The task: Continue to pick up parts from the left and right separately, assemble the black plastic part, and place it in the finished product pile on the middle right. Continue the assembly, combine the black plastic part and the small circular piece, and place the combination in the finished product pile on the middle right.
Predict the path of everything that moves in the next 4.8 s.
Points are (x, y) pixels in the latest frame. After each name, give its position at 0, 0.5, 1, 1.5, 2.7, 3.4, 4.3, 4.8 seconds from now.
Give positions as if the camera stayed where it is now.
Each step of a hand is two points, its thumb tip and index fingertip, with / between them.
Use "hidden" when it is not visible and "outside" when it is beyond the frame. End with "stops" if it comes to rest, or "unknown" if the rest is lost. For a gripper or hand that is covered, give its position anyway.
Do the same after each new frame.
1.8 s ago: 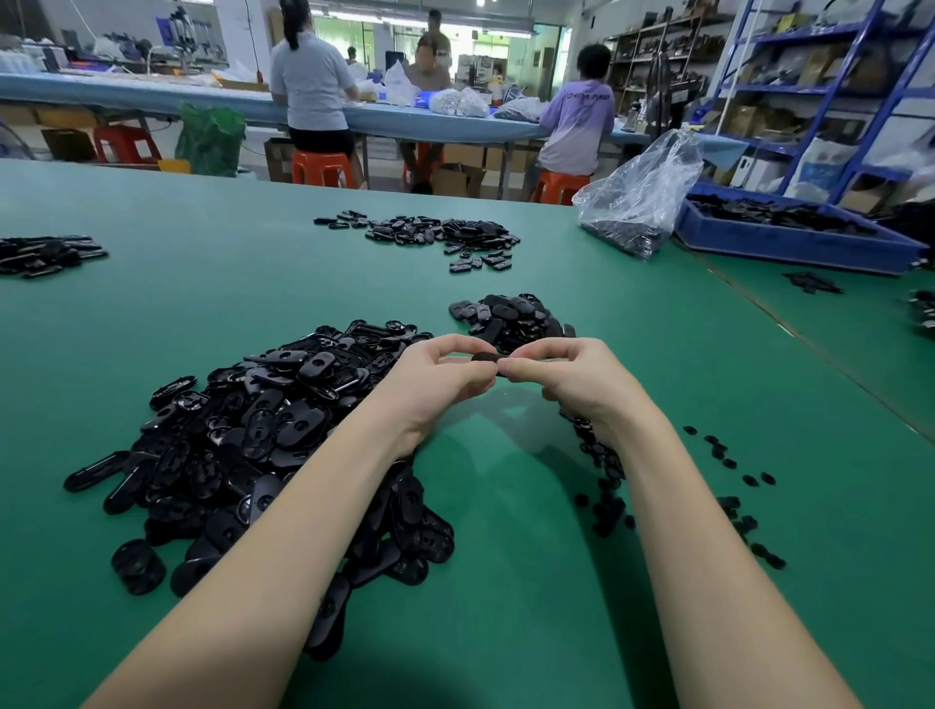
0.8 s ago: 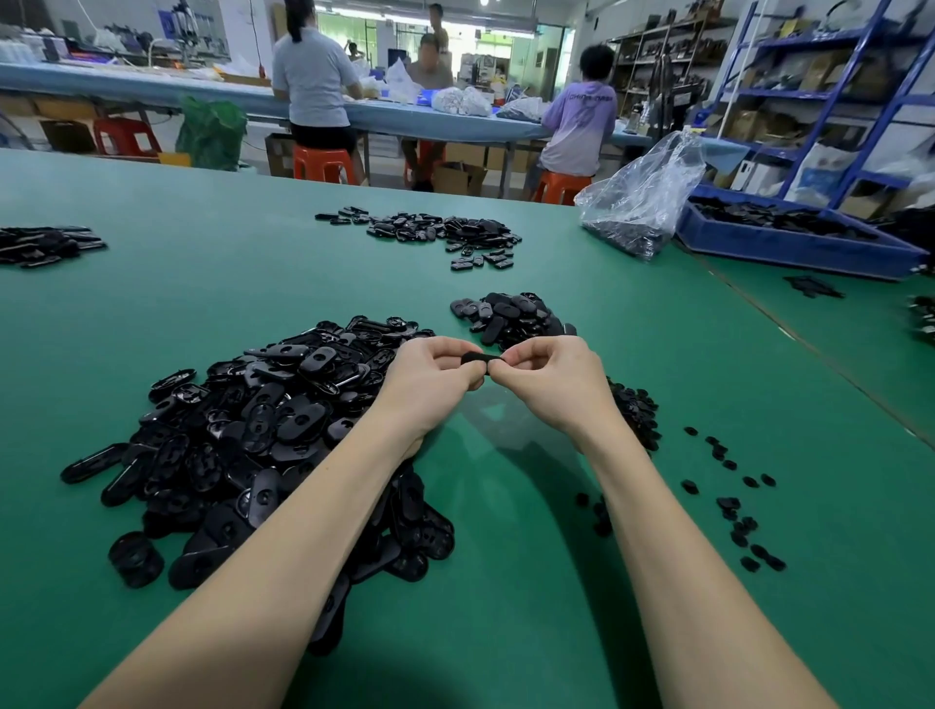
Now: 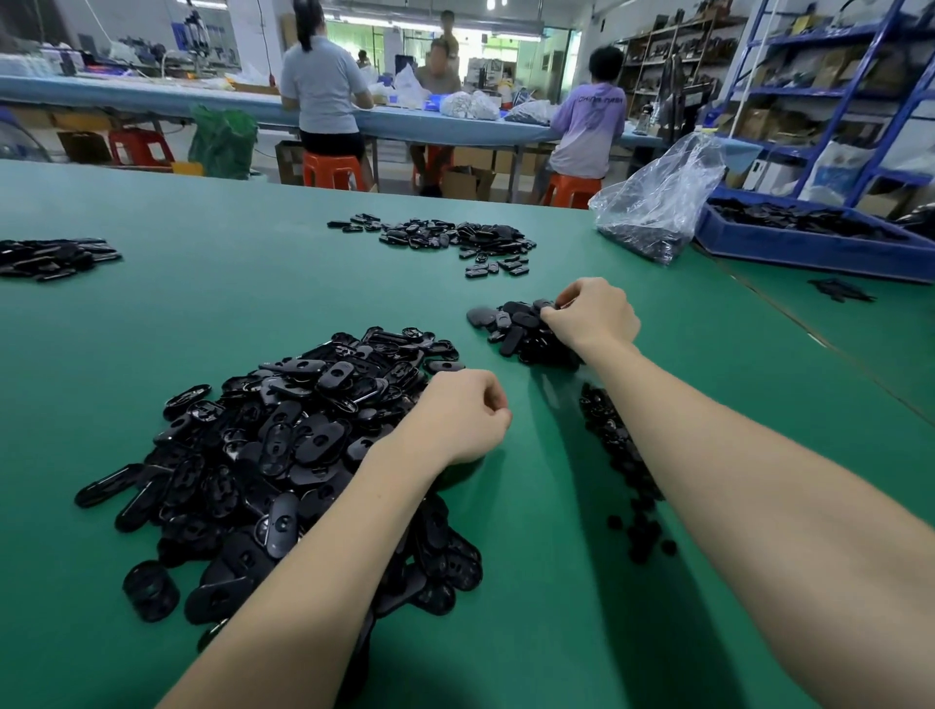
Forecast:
black oval plastic part: hidden hidden hidden hidden hidden (528, 389) (518, 366) (519, 361)
left hand: (505, 402)/(506, 406) (448, 401)/(445, 383) (466, 386)/(460, 374) (458, 391)/(454, 390) (443, 378)/(460, 361) (517, 391)/(525, 373) (517, 388)/(505, 365) (518, 378)/(512, 355)
right hand: (546, 305)/(557, 302) (549, 341)/(547, 341) (540, 378)/(537, 384) (535, 384)/(530, 389) (526, 387)/(525, 395) (589, 424)/(591, 417) (538, 366)/(538, 366) (529, 361)/(534, 358)

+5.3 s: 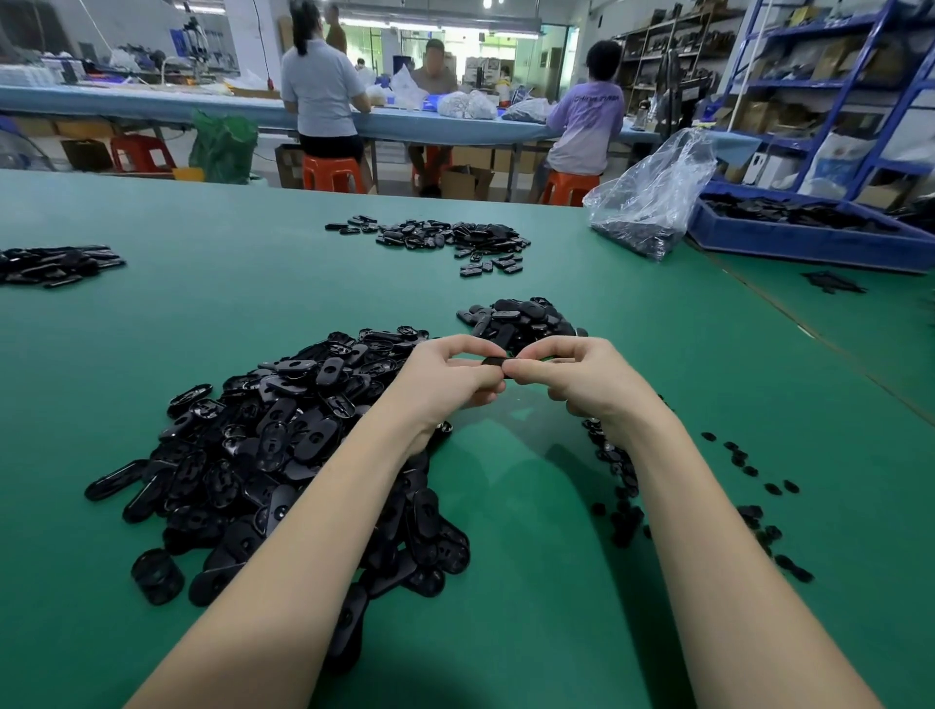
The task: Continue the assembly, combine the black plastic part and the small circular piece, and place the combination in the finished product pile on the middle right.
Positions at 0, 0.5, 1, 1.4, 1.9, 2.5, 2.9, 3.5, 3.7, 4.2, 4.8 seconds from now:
black oval plastic part: (495, 361) (498, 363) (493, 369) (489, 371) (545, 327) (535, 305) hidden hidden hidden hidden hidden
small black round piece: hidden hidden hidden hidden hidden hidden hidden hidden (566, 351) (529, 359) hidden
left hand: (496, 382)/(502, 363) (500, 379)/(503, 364) (494, 381)/(497, 370) (488, 380)/(491, 372) (472, 359)/(479, 356) (459, 378)/(462, 362) (466, 387)/(467, 369) (495, 368)/(499, 360) (492, 371)/(498, 357) (503, 378)/(507, 346) (515, 379)/(518, 354)
right hand: (501, 362)/(515, 368) (507, 373)/(519, 374) (503, 377)/(515, 378) (495, 379)/(508, 373) (549, 331)/(554, 323) (539, 304)/(541, 297) (575, 366)/(569, 368) (580, 386)/(573, 386) (571, 347)/(566, 357) (540, 363)/(532, 358) (537, 374)/(537, 370)

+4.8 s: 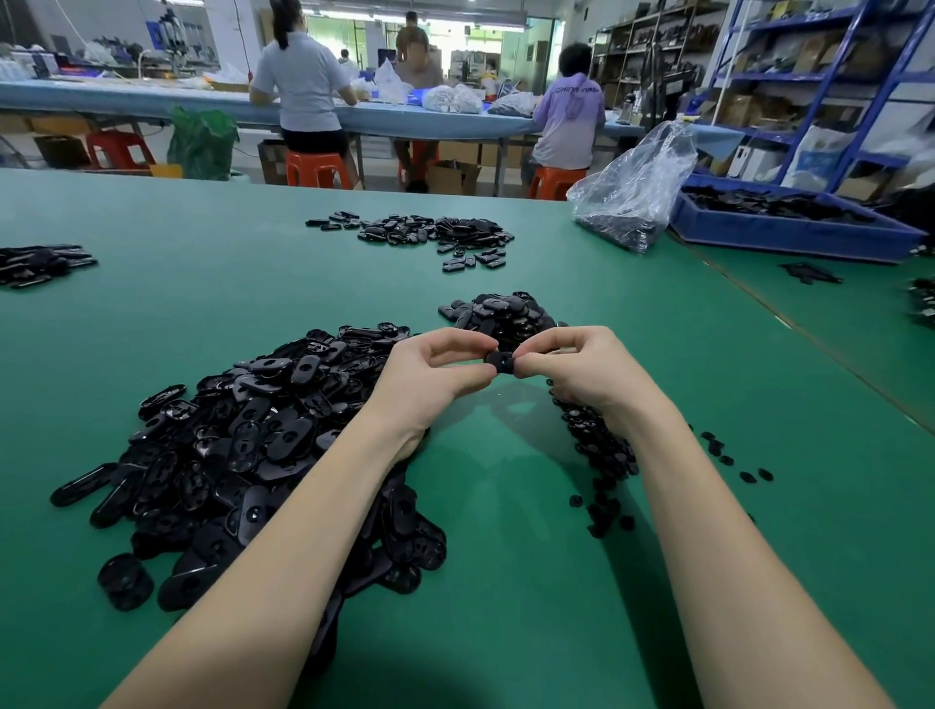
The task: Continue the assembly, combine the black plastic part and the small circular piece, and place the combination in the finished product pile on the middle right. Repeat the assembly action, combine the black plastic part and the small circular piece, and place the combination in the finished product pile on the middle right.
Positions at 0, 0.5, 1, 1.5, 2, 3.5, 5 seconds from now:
black oval plastic part: (500, 361) (499, 362) (490, 371) (483, 371) (505, 338) hidden hidden
black oval plastic part: hidden hidden hidden hidden hidden (491, 374) (483, 348)
left hand: (493, 374)/(495, 348) (488, 377)/(493, 350) (489, 389)/(492, 375) (488, 381)/(490, 368) (463, 354)/(464, 345) (484, 355)/(493, 352) (482, 362)/(491, 335)
right hand: (516, 368)/(515, 364) (504, 362)/(514, 360) (497, 379)/(507, 380) (487, 378)/(507, 377) (516, 337)/(520, 336) (557, 386)/(556, 380) (506, 348)/(502, 348)

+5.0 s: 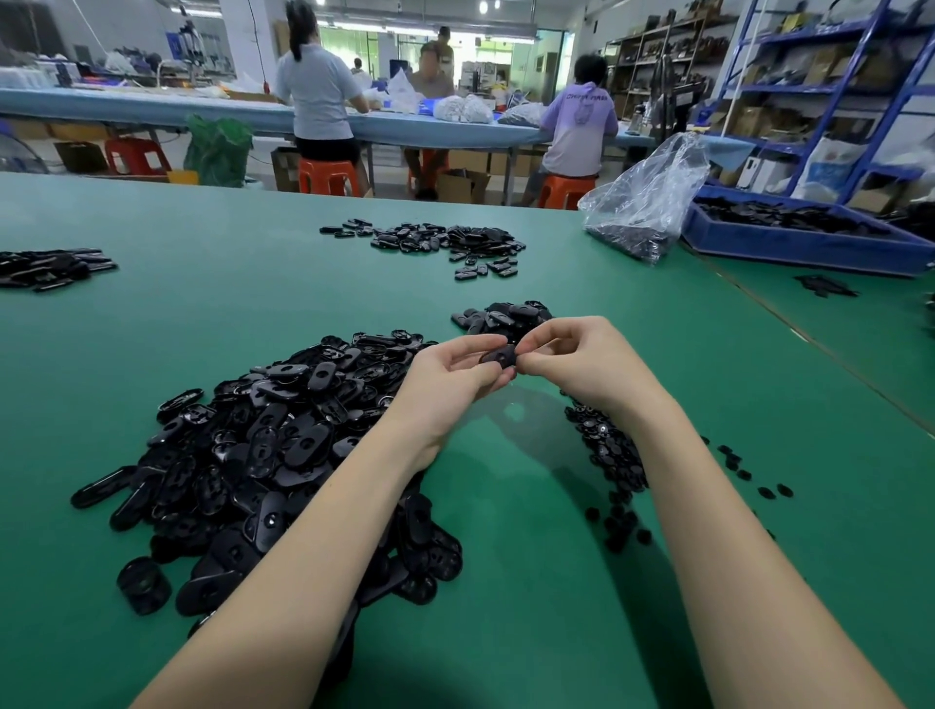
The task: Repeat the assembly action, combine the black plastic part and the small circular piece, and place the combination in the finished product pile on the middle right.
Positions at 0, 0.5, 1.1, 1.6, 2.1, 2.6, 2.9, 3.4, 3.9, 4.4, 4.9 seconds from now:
black oval plastic part: (498, 357) (509, 364) (501, 375) (494, 373) (493, 376) (489, 382) (490, 381) (505, 382) (525, 307) hidden hidden
left hand: (497, 372)/(507, 344) (499, 373)/(512, 352) (487, 386)/(504, 370) (494, 386)/(497, 372) (495, 392)/(499, 379) (490, 396)/(490, 384) (492, 391)/(493, 380) (484, 382)/(489, 375) (490, 386)/(491, 381) (490, 383)/(500, 377) (439, 393)/(444, 394)
right hand: (522, 357)/(518, 357) (521, 356)/(520, 356) (506, 377)/(515, 373) (499, 378)/(506, 374) (503, 383)/(507, 380) (496, 387)/(505, 384) (502, 384)/(497, 369) (512, 387)/(512, 370) (527, 308)/(529, 298) (526, 318)/(524, 315) (528, 382)/(522, 385)

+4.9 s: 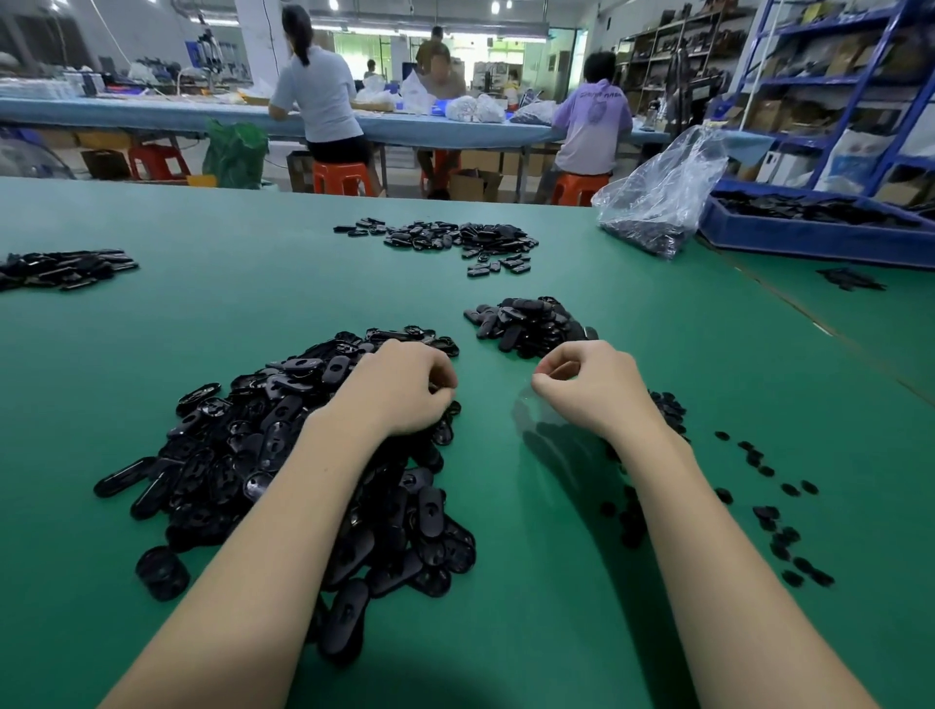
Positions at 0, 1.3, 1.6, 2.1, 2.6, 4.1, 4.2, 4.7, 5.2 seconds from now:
black oval plastic part: hidden (543, 412) (539, 400) (540, 385) (533, 374) (529, 365) (530, 366) (527, 360) (522, 364)
left hand: (452, 387)/(457, 389) (545, 383)/(537, 394) (522, 385)/(535, 382) (521, 383)/(528, 373) (523, 388)/(531, 373) (524, 375)/(523, 348) (526, 375)/(525, 350) (522, 369)/(516, 347) (528, 380)/(525, 360)
right hand: (541, 376)/(535, 379) (620, 404)/(597, 391) (603, 396)/(589, 393) (561, 376)/(553, 370) (552, 375)/(551, 376) (536, 366)/(539, 366) (538, 367)/(540, 368) (530, 355)/(543, 363) (530, 369)/(541, 371)

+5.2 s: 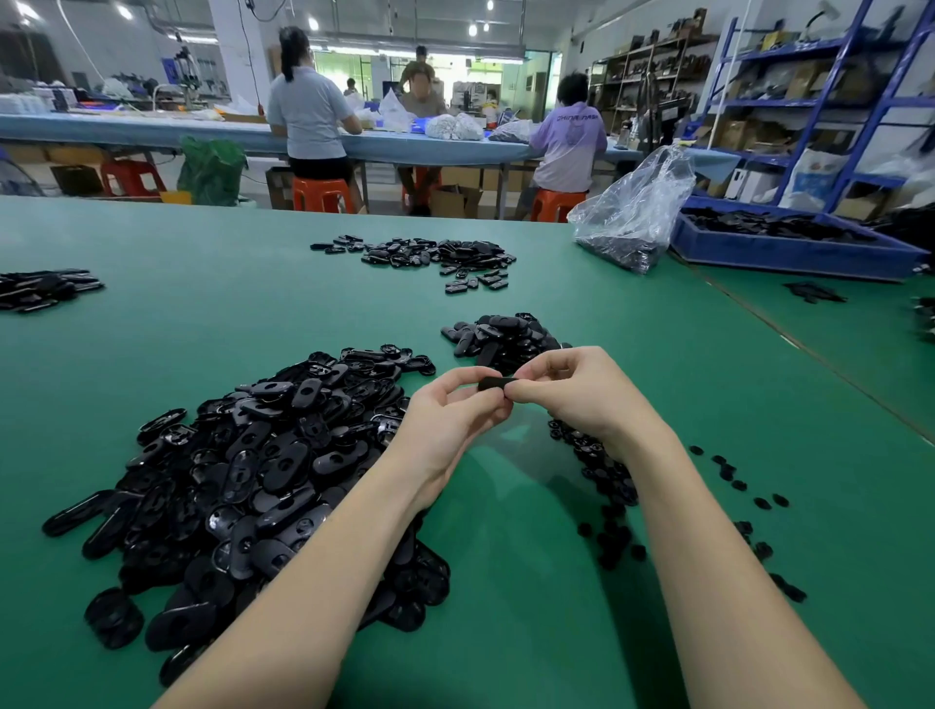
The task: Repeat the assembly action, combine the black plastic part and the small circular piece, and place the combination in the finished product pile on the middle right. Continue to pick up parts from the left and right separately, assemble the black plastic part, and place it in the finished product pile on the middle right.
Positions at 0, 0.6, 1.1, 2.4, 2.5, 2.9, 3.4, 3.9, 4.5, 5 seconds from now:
black oval plastic part: (497, 383) (499, 391) (501, 384) (496, 367) (522, 346) (515, 315) hidden hidden hidden hidden
black oval plastic part: hidden hidden hidden hidden hidden hidden hidden (425, 453) (493, 407) (489, 404)
left hand: (503, 399)/(500, 380) (500, 402)/(499, 389) (504, 398)/(501, 381) (480, 375)/(466, 367) (482, 377)/(471, 372) (490, 388)/(488, 386) (494, 394)/(493, 389) (425, 326)/(452, 357) (491, 403)/(491, 404) (472, 427)/(479, 399)
right hand: (505, 388)/(516, 390) (504, 395)/(518, 394) (508, 390)/(521, 389) (509, 382)/(514, 372) (527, 355)/(533, 348) (517, 319)/(527, 318) (520, 363)/(519, 365) (426, 459)/(444, 445) (506, 398)/(503, 391) (553, 432)/(552, 428)

